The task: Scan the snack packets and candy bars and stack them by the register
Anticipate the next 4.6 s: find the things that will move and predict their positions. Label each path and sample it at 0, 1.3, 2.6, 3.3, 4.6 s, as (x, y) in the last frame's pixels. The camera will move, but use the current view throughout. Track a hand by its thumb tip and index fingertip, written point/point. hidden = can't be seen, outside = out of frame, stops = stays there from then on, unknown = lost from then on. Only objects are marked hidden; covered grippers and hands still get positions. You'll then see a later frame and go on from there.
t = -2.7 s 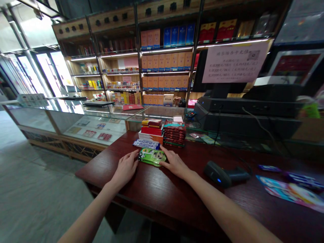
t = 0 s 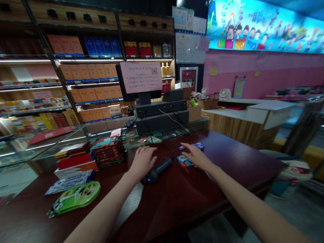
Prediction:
pink and blue snack packet with yellow duck: (185, 161) (193, 157) (139, 156) (128, 153) (120, 154)
black barcode scanner: (157, 171) (157, 171) (157, 171) (157, 171) (145, 167)
left hand: (155, 157)/(157, 150) (189, 165)/(185, 153) (126, 158)/(134, 149) (124, 163)/(119, 148) (120, 164)/(112, 152)
right hand: (184, 153)/(181, 144) (199, 158)/(197, 146) (147, 149)/(148, 151) (146, 148)/(145, 144) (152, 172)/(147, 162)

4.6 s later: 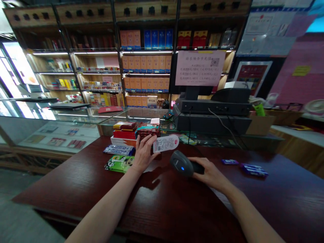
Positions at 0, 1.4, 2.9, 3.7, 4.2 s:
pink and blue snack packet with yellow duck: (166, 143) (167, 143) (160, 144) (128, 143) (118, 151)
black barcode scanner: (186, 165) (190, 171) (193, 173) stops
left hand: (159, 151)/(156, 137) (159, 151)/(156, 138) (149, 151)/(152, 141) (120, 149)/(112, 134) (99, 155)/(97, 143)
right hand: (190, 173)/(185, 161) (195, 178)/(190, 166) (173, 136)/(171, 140) (142, 142)/(149, 141) (131, 157)/(140, 145)

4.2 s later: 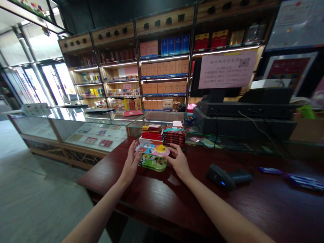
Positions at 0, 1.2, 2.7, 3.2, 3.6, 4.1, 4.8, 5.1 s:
pink and blue snack packet with yellow duck: (153, 149) (153, 159) stops
purple candy bar: (270, 171) (270, 171) (270, 171) (270, 171) (270, 171) (270, 171) (270, 169) (263, 164)
left hand: (139, 151)/(134, 141) (137, 157)/(135, 148) (162, 147)/(162, 141) (197, 146)/(196, 142) (227, 152)/(227, 148) (257, 164)/(256, 158) (260, 169)/(267, 162) (253, 161)/(261, 156)
right hand: (163, 156)/(169, 145) (163, 165)/(165, 151) (187, 152)/(185, 143) (225, 151)/(223, 143) (265, 162)/(263, 155) (289, 174)/(280, 163) (285, 175)/(274, 162) (279, 169)/(269, 158)

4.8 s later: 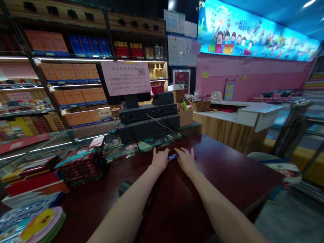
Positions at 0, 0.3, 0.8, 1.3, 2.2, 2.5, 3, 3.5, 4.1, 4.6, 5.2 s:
black barcode scanner: (126, 188) (126, 188) (126, 188) (126, 188) (126, 188) (134, 193) (126, 184) (123, 190) (130, 197) (124, 204) (124, 204)
purple candy bar: (173, 157) (167, 156) (145, 161) (123, 167) (115, 170) (106, 169) (103, 169) (102, 170) (102, 171) (104, 170) (117, 174)
left hand: (167, 161)/(170, 153) (160, 158)/(164, 150) (136, 162)/(139, 156) (112, 176)/(116, 167) (103, 178)/(106, 173) (94, 176)/(95, 172) (93, 178)/(92, 174) (93, 177)/(91, 172) (92, 177)/(88, 173) (95, 178)/(91, 172) (103, 182)/(105, 174)
right hand: (180, 157)/(175, 149) (175, 156)/(170, 149) (152, 159)/(150, 155) (129, 162)/(130, 162) (131, 169)/(130, 162) (149, 196)/(138, 183) (137, 190)/(130, 176) (135, 197)/(129, 183) (145, 202)/(137, 189) (137, 190)/(133, 175) (123, 168)/(125, 171)

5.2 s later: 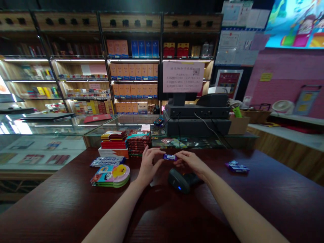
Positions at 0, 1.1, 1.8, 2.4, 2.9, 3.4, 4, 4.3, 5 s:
purple candy bar: (170, 157) (151, 155) (138, 163) (138, 161) (139, 159) (139, 160) (138, 161) (139, 157) (139, 159)
left hand: (161, 159)/(163, 154) (144, 156)/(149, 149) (128, 162)/(132, 160) (127, 158)/(131, 158) (129, 159)/(133, 158) (130, 160)/(133, 157) (130, 160)/(134, 158) (128, 158)/(133, 156) (126, 161)/(133, 160)
right hand: (175, 154)/(175, 157) (157, 159)/(155, 152) (144, 164)/(142, 163) (145, 162)/(143, 160) (147, 161)/(144, 158) (146, 161)/(145, 159) (146, 161)/(143, 161) (147, 157)/(143, 157) (149, 163)/(142, 160)

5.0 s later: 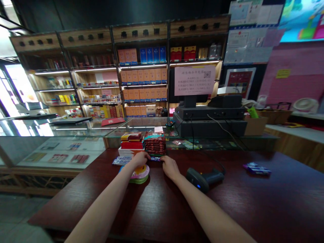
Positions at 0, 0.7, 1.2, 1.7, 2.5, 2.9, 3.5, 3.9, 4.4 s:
purple candy bar: hidden hidden hidden hidden hidden hidden (251, 167) (251, 167) (230, 166)
left hand: (145, 160)/(150, 159) (146, 161)/(152, 158) (147, 161)/(153, 159) (146, 160)/(151, 158) (165, 152)/(168, 152) (185, 156)/(188, 154) (226, 163)/(229, 160) (241, 170)/(241, 163) (229, 167)/(229, 161)
right hand: (166, 163)/(159, 160) (165, 161)/(159, 157) (164, 162)/(159, 157) (165, 161)/(159, 157) (177, 152)/(170, 148) (203, 155)/(195, 150) (259, 165)/(249, 160) (252, 164)/(247, 161) (232, 164)/(227, 161)

